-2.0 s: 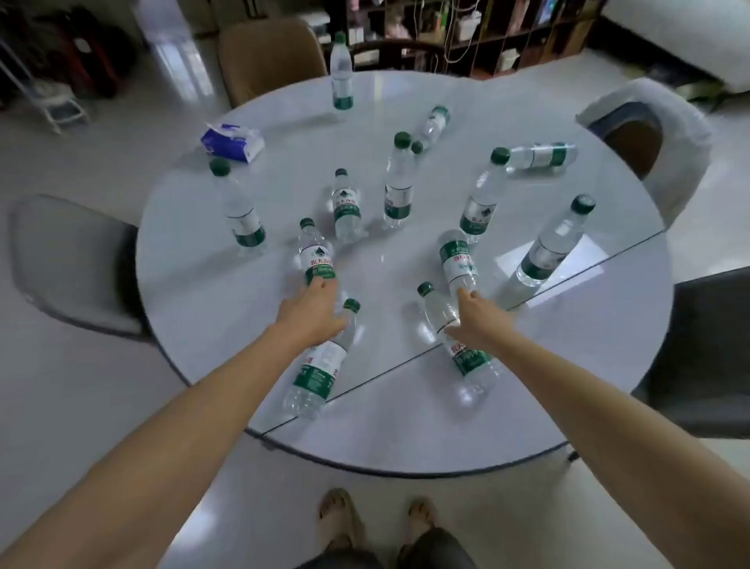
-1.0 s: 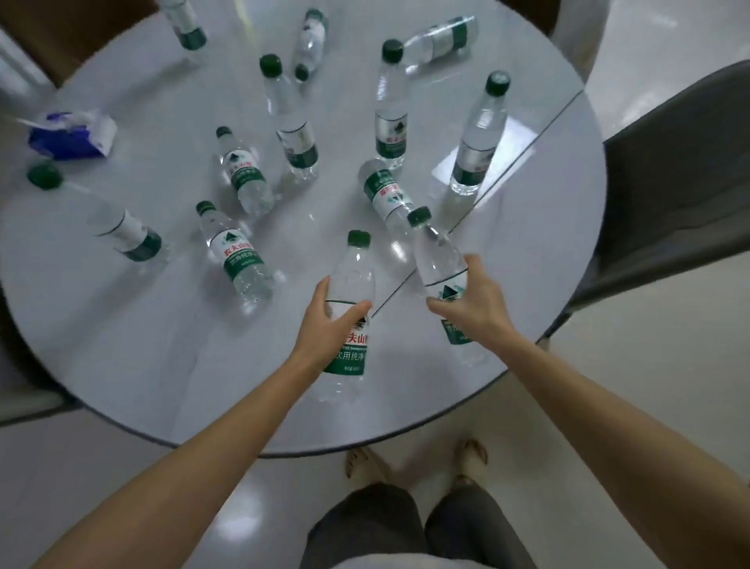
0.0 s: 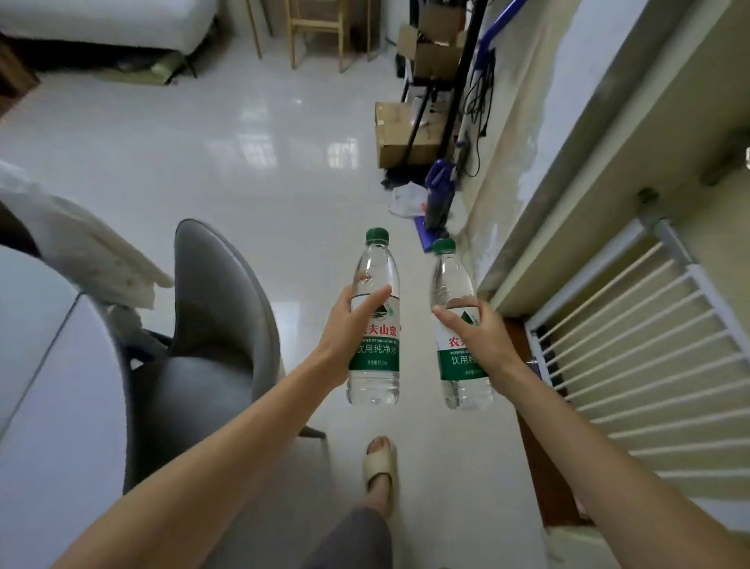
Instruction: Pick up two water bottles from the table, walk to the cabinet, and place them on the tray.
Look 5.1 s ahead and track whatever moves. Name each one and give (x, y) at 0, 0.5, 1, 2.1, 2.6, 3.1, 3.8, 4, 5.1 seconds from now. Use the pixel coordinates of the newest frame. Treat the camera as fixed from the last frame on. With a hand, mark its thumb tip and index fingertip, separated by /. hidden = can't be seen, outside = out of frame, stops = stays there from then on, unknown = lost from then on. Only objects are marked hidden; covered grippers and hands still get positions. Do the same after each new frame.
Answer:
green-capped water bottle: (375, 319) (407, 125) (300, 22) outside outside outside outside outside outside
green-capped water bottle: (458, 326) (474, 132) (346, 28) outside outside outside outside outside outside
left hand: (388, 292)/(377, 287) (418, 109)/(408, 121) (299, 14)/(293, 29) outside outside outside outside outside outside
right hand: (435, 311)/(449, 304) (464, 110)/(467, 122) (332, 15)/(339, 26) outside outside outside outside outside outside

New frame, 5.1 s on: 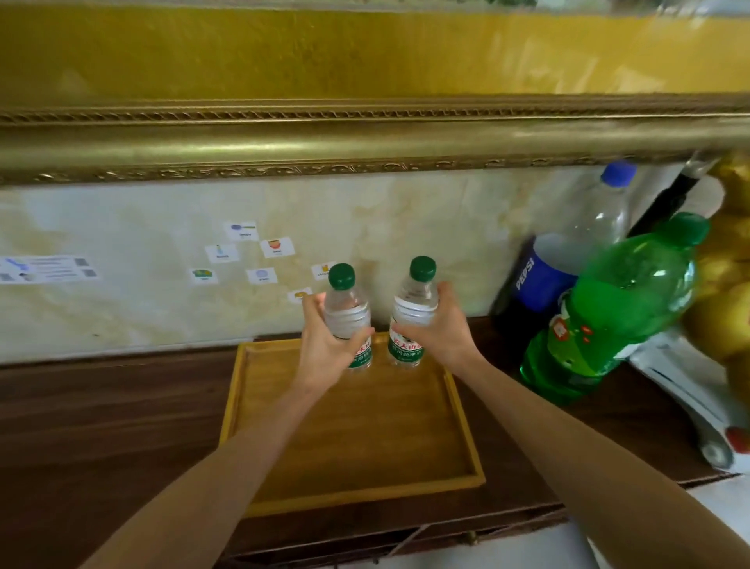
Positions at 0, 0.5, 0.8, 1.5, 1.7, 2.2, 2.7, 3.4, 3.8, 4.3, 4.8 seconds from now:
green-capped water bottle: (348, 319) (356, 319) (368, 315) stops
left hand: (375, 331)/(336, 300) (368, 364)/(356, 313) (377, 363)/(365, 310) (343, 362)/(336, 328) (289, 399)/(284, 377) outside unknown
right hand: (393, 326)/(422, 287) (395, 346)/(409, 304) (396, 343)/(414, 299) (422, 370)/(431, 334) (393, 415)/(379, 380) outside unknown

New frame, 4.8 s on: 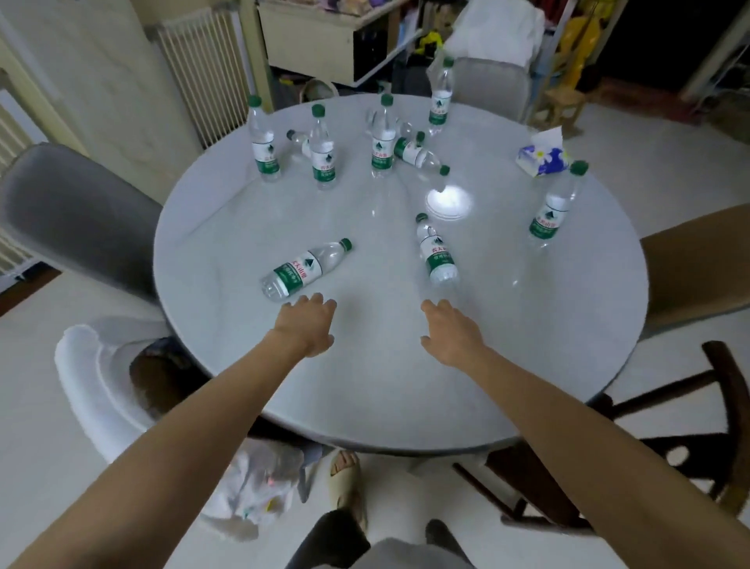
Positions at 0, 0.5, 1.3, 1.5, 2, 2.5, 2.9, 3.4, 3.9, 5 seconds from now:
green-capped water bottle: (304, 270) (304, 270) (313, 254) (322, 252) (365, 321) outside hidden hidden hidden hidden
green-capped water bottle: (436, 252) (436, 252) (431, 250) (437, 257) (501, 403) outside hidden hidden hidden hidden
left hand: (332, 333)/(329, 303) (326, 265)/(316, 230) (330, 263)/(314, 239) (338, 263)/(325, 236) (383, 340)/(389, 298) outside unknown
right hand: (424, 332)/(426, 306) (419, 254)/(432, 222) (417, 260)/(444, 240) (426, 272)/(445, 252) (481, 409)/(520, 396) outside unknown

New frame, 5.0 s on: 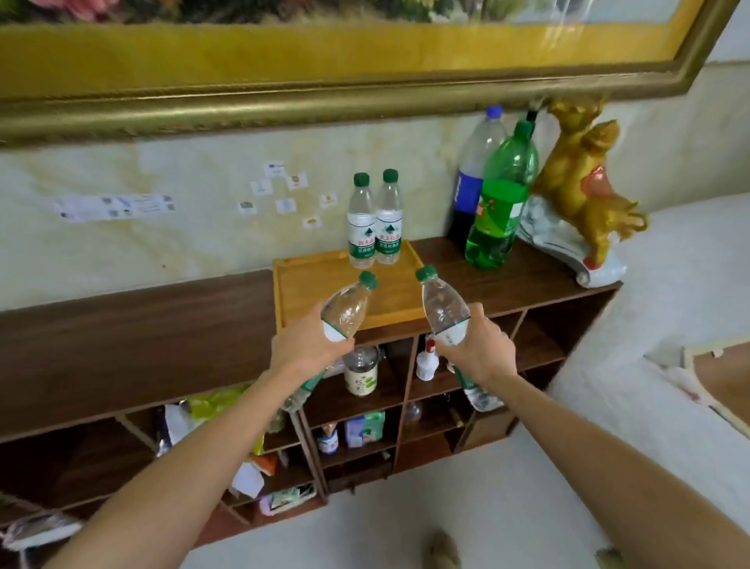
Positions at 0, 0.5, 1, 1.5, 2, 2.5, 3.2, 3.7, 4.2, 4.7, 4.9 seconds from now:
green-capped water bottle: (328, 337) (354, 245) (355, 231) (351, 240) (367, 228) (368, 228) (370, 228) (372, 232) hidden hidden hidden
green-capped water bottle: (455, 337) (429, 226) (408, 218) (407, 225) (402, 223) (398, 221) (400, 221) (401, 227) hidden hidden hidden
left hand: (355, 335)/(325, 290) (369, 252)/(334, 231) (370, 250)/(339, 226) (362, 281)/(343, 253) (377, 266)/(355, 240) (378, 266)/(357, 237) (380, 267)/(357, 238) (296, 328)/(284, 320) outside unknown
right hand: (436, 341)/(465, 323) (405, 242)/(420, 220) (389, 248)/(403, 218) (397, 273)/(405, 243) (394, 271)/(402, 242) (389, 269)/(396, 241) (391, 270)/(396, 243) (356, 311)/(351, 300) outside unknown

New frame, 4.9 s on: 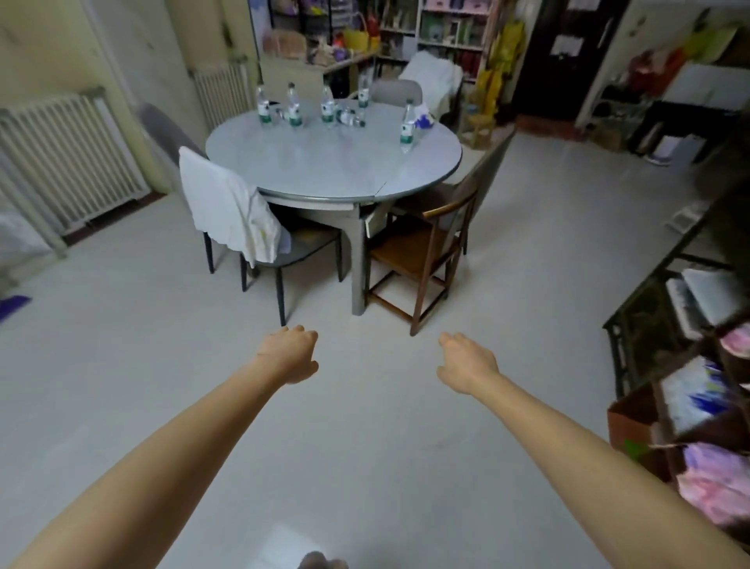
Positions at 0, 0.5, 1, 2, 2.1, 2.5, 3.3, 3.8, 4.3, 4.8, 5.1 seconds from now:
green-capped water bottle: (408, 124) (408, 124) (408, 124) (408, 124) (408, 124) (392, 122) (232, 127) (128, 138) (114, 113) (173, 93) (209, 97)
left hand: (315, 358)/(310, 338) (328, 216)/(325, 209) (350, 161)/(347, 158) (359, 140)/(355, 141) (360, 142)/(356, 143) (344, 144)/(339, 145) (190, 155)/(180, 155) (78, 179)/(65, 179) (69, 125)/(64, 124) (149, 95)/(153, 96) (193, 98)/(201, 98)
right hand: (447, 362)/(444, 337) (420, 223)/(424, 216) (407, 158)/(411, 154) (401, 130)/(417, 126) (400, 128)/(416, 125) (383, 123)/(390, 122) (224, 132)/(227, 126) (118, 143)/(122, 136) (100, 113)/(110, 108) (161, 90)/(175, 88) (200, 92)/(212, 93)

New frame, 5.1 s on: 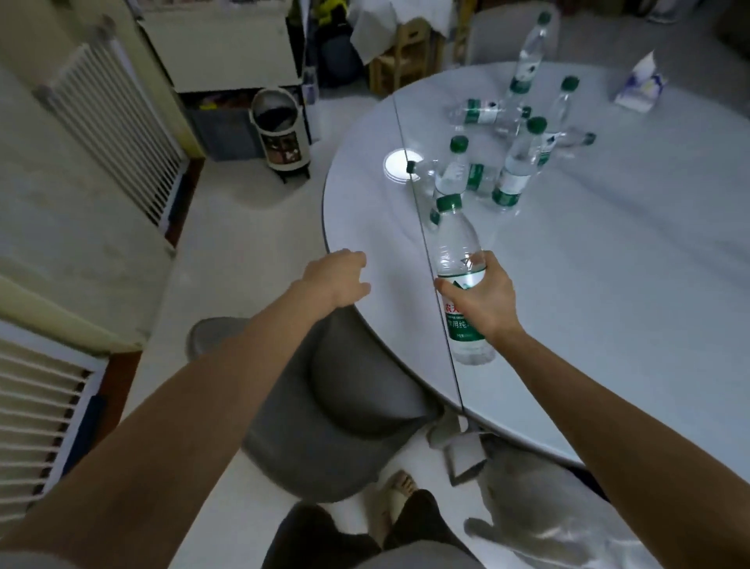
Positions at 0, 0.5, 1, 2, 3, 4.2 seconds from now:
green-capped water bottle: (463, 282) (492, 238) (486, 247) outside hidden hidden
green-capped water bottle: (450, 178) (450, 178) (455, 201) outside hidden hidden
left hand: (369, 283)/(362, 261) (456, 205)/(432, 177) (466, 217)/(453, 202) outside unknown
right hand: (435, 282)/(461, 264) (471, 234)/(495, 233) (468, 241)/(490, 245) outside unknown

